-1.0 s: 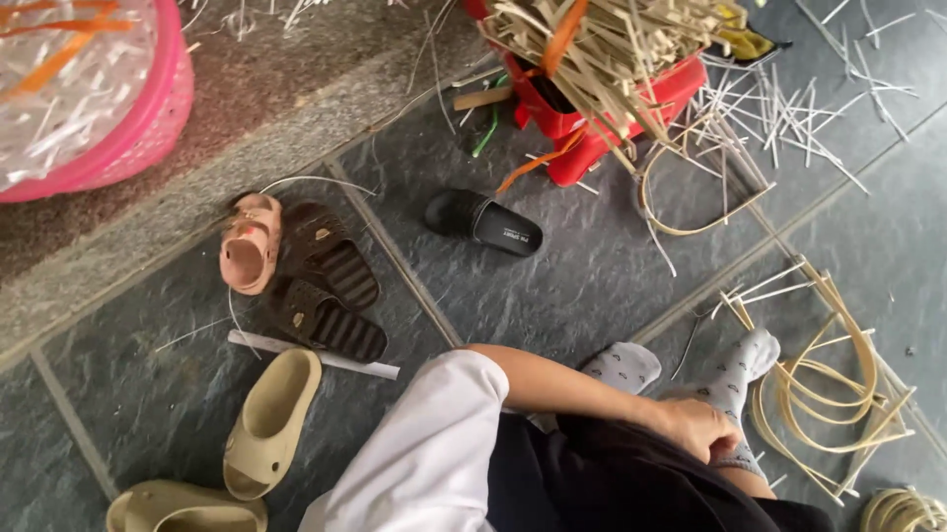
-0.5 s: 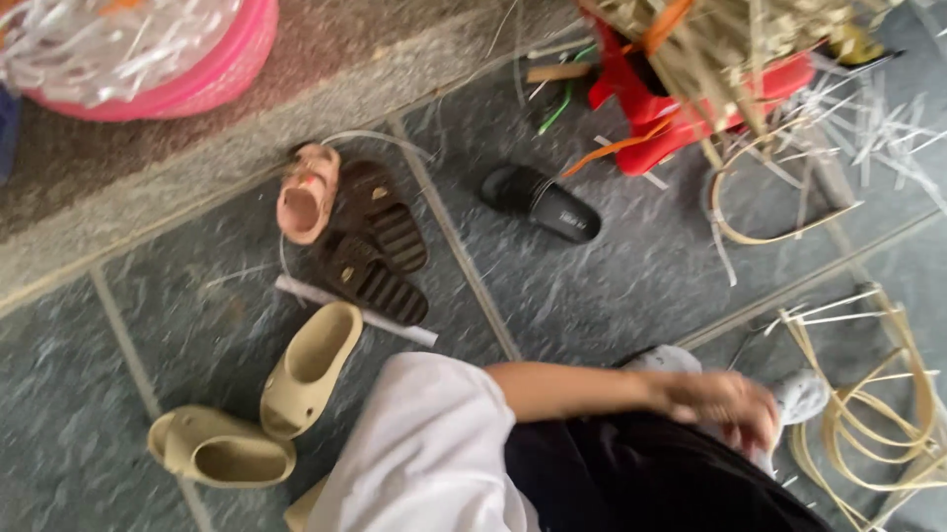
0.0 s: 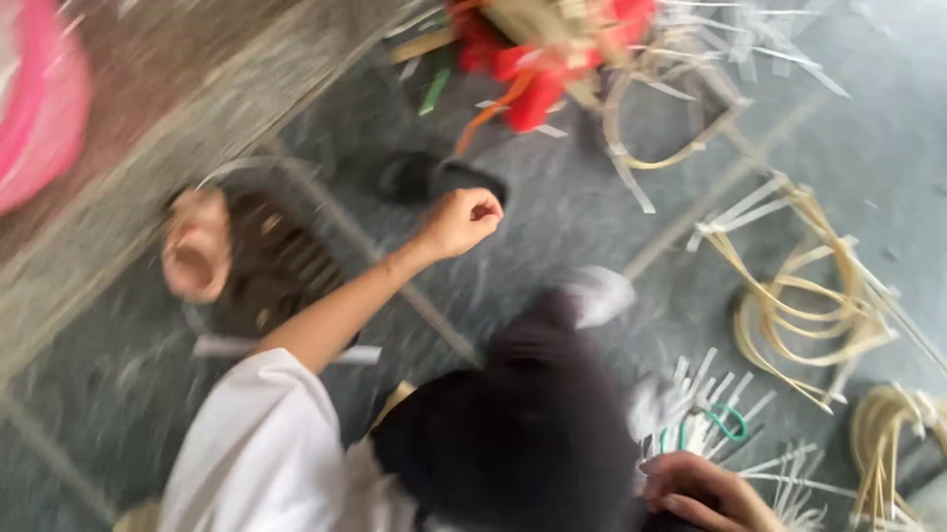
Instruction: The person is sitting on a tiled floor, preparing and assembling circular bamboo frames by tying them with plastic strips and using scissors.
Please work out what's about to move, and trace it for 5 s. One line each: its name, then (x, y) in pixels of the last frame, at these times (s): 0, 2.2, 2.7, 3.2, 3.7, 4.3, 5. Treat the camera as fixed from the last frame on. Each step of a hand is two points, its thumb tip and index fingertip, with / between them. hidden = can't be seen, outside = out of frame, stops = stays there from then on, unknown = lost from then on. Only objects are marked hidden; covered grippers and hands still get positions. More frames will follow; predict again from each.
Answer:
black slide sandal: (436, 179) (362, 322) (343, 383) hidden hidden hidden hidden
small pink clog: (197, 244) (212, 326) (212, 309) hidden hidden hidden hidden
green-handled scissors: (713, 424) hidden (784, 341) (752, 323) (811, 311) (843, 305) (698, 314)
U-shaped bamboo frame with white crossbars: (669, 115) (669, 115) (669, 115) (670, 123) (800, 190) (827, 243) (754, 182)
left hand: (503, 219)/(504, 219) (333, 333)/(326, 327) (414, 289)/(410, 285) (619, 165)/(624, 163) (782, 198)/(784, 192) (822, 240)/(813, 251) (779, 181)/(782, 176)

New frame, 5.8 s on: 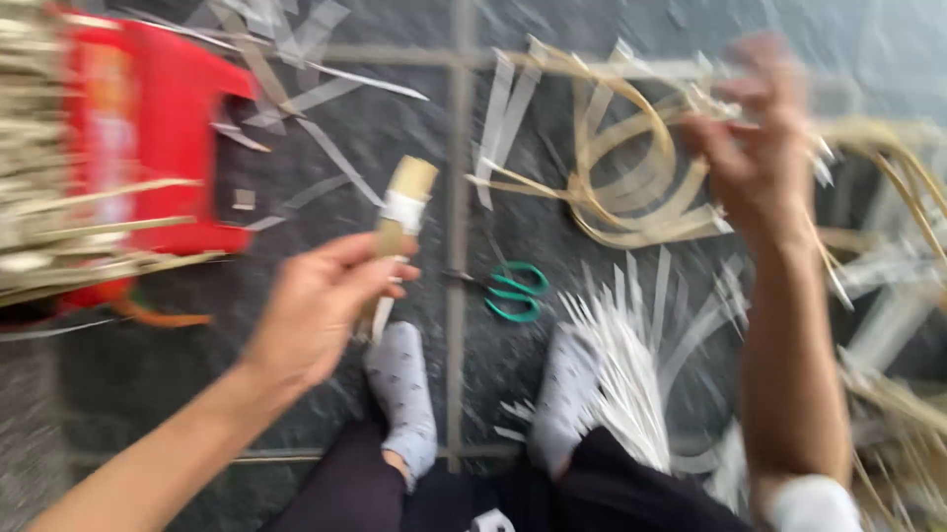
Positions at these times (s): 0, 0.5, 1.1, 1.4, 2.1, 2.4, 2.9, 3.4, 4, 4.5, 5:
U-shaped bamboo frame with white crossbars: (397, 236) (500, 180) (494, 204) (485, 214) (486, 249) (478, 252) (481, 257) (452, 270) (474, 271) (487, 263) (469, 281)
white plastic tying strip: hidden hidden hidden (718, 268) (490, 300) (490, 306) (501, 295) (501, 341) (531, 338) (512, 334) (560, 403)
left hand: (392, 267)/(412, 242) (440, 277)/(456, 255) (430, 276)/(440, 239) (427, 271)/(428, 241) (461, 293)/(463, 259) (463, 306)/(468, 255) (479, 308)/(493, 288) (503, 327)/(518, 301) (493, 307)/(510, 297) (481, 293)/(489, 297) (506, 315)/(513, 316)
right hand: (686, 121)/(709, 78) (604, 283)/(614, 284) (669, 273)/(671, 272) (711, 289)/(718, 289) (507, 317)/(503, 314) (507, 321)/(502, 317) (520, 317)/(514, 311) (521, 303)/(514, 280) (514, 321)/(499, 299) (530, 312)/(515, 303) (514, 343)/(518, 334)

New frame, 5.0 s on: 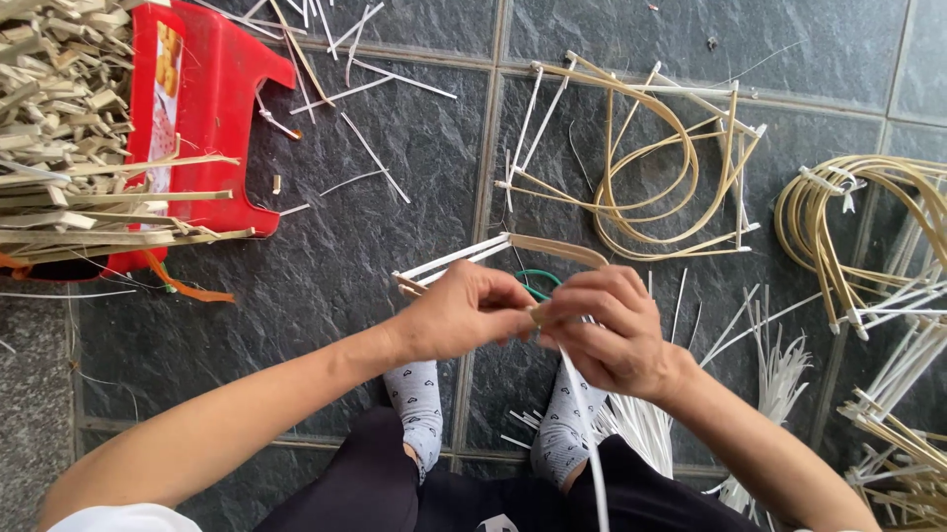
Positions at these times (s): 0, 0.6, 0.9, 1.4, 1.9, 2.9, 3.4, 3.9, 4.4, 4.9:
U-shaped bamboo frame with white crossbars: (506, 275) (482, 274) (485, 260) (509, 271) (478, 279) (509, 285) (479, 286) (485, 290) (487, 284) (481, 283)
white plastic tying strip: (580, 406) (566, 261) (544, 355) (549, 340) (509, 412) (539, 344) (561, 393) (544, 282) (518, 346) (572, 326)
left hand: (532, 314)/(538, 316) (525, 332)/(533, 327) (521, 334)/(518, 341) (521, 304)/(531, 311) (537, 338)/(538, 348) (524, 298)/(526, 304) (535, 313)/(535, 316) (529, 332)/(529, 323) (526, 307)/(527, 313) (531, 303)/(539, 307)
right hand: (538, 342)/(544, 333) (551, 336)/(550, 311) (550, 347)/(552, 331) (540, 328)/(541, 306) (534, 319)/(548, 313) (546, 316)/(542, 305) (531, 322)/(538, 308) (538, 294)/(546, 294) (544, 279)/(549, 275) (536, 313)/(536, 301)

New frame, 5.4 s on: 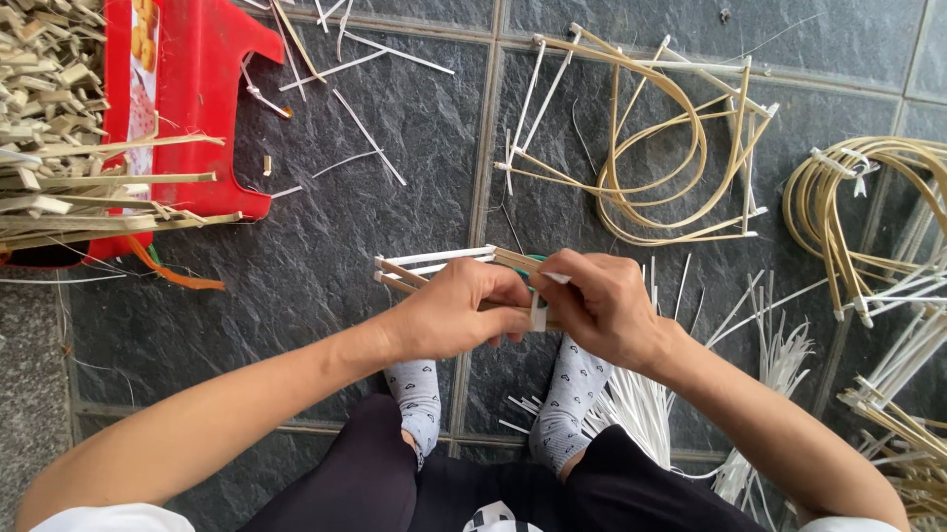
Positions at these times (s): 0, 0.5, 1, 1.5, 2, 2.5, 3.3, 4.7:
U-shaped bamboo frame with white crossbars: (481, 285) (488, 287) (487, 278) (483, 287) (505, 223) (613, 264) (491, 171) (663, 224)
white plastic tying strip: (542, 299) (528, 283) (559, 336) (553, 300) (542, 332) (559, 286) (540, 212) (522, 232)
left hand: (526, 327)/(526, 332) (534, 321)/(538, 322) (533, 299)/(535, 308) (535, 331)/(535, 314) (525, 338)/(533, 327) (530, 342)/(540, 337) (509, 217)/(529, 224) (510, 224)/(527, 220)
right hand: (540, 294)/(543, 286) (543, 286)/(546, 297) (532, 325)/(537, 314) (554, 284)/(560, 287) (635, 223)/(616, 234) (545, 316)/(532, 316) (560, 205)/(566, 199) (541, 229)/(543, 219)

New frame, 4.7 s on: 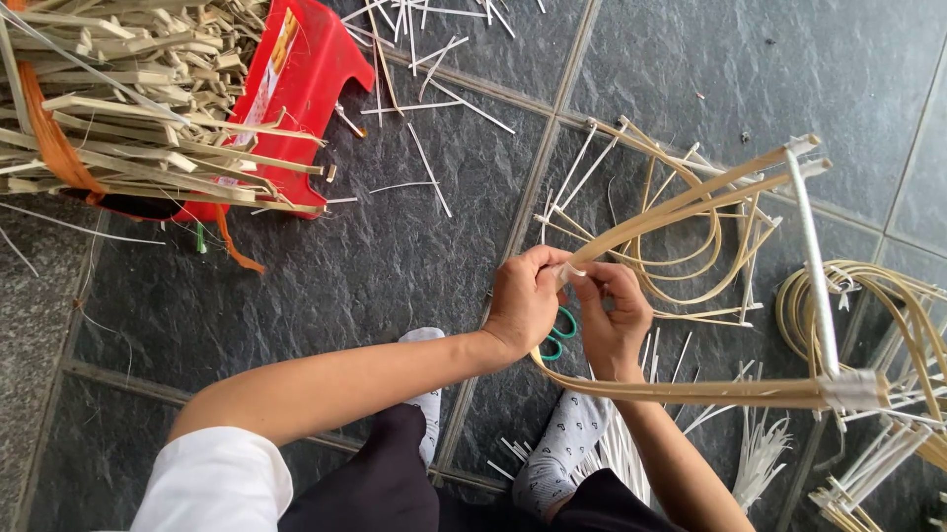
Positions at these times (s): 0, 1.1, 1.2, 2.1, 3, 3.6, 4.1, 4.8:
green-handled scissors: (556, 332) (556, 332) (556, 332) (556, 332) (556, 332) (556, 332) (556, 332) (525, 348)
U-shaped bamboo frame with white crossbars: (695, 288) (670, 309) (668, 316) (665, 356) (596, 239) (564, 276) (546, 231) (512, 169)
white plastic tying strip: (568, 273) (558, 275) (555, 284) (563, 284) (536, 311) (525, 386) (525, 344) (520, 266)
left hand: (559, 264)/(573, 264) (552, 261)/(562, 259) (553, 262)/(561, 261) (561, 271)/(573, 273) (579, 268)/(586, 207) (563, 321)/(579, 333) (545, 320)/(546, 319) (498, 252)/(510, 222)
right hand: (585, 274)/(589, 265) (557, 295)/(580, 270) (558, 304)/(578, 277) (549, 303)/(542, 317) (557, 342)/(563, 331) (561, 379)/(560, 374) (555, 351)/(552, 355) (523, 362)/(527, 346)

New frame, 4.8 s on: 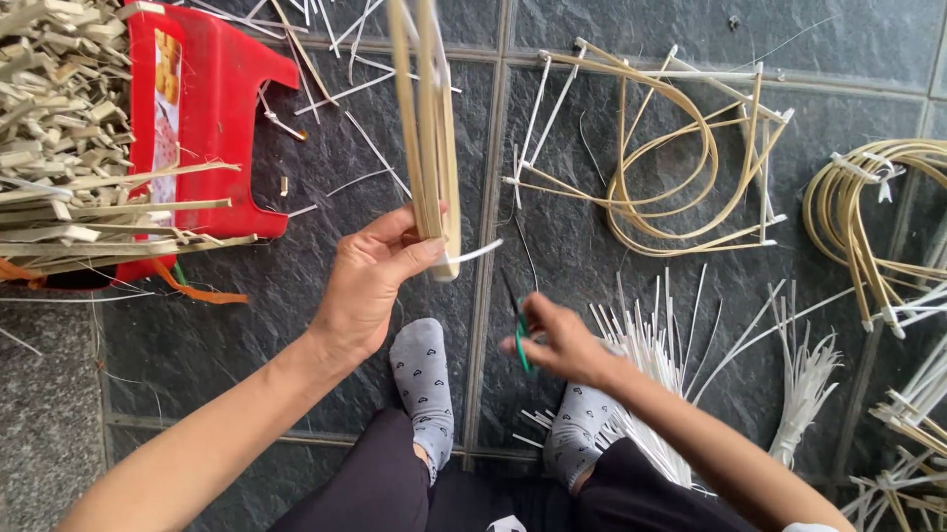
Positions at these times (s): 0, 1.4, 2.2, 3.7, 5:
green-handled scissors: (519, 325) (567, 313) stops
U-shaped bamboo frame with white crossbars: (429, 148) (443, 221) (544, 258) (539, 274) (498, 297)
white plastic tying strip: (468, 256) (427, 186) (574, 249) (583, 264) hidden
white plastic tying strip: hidden (777, 266) (558, 339) (553, 358) (532, 245)
left hand: (437, 247)/(446, 207) (444, 298)/(455, 286) (504, 300)/(513, 261) (529, 291)/(536, 297) (542, 343)/(547, 327)
right hand: (523, 339)/(526, 319) (762, 277)/(773, 275) (548, 312)/(537, 303) (567, 321)/(544, 309) (545, 298)/(551, 307)

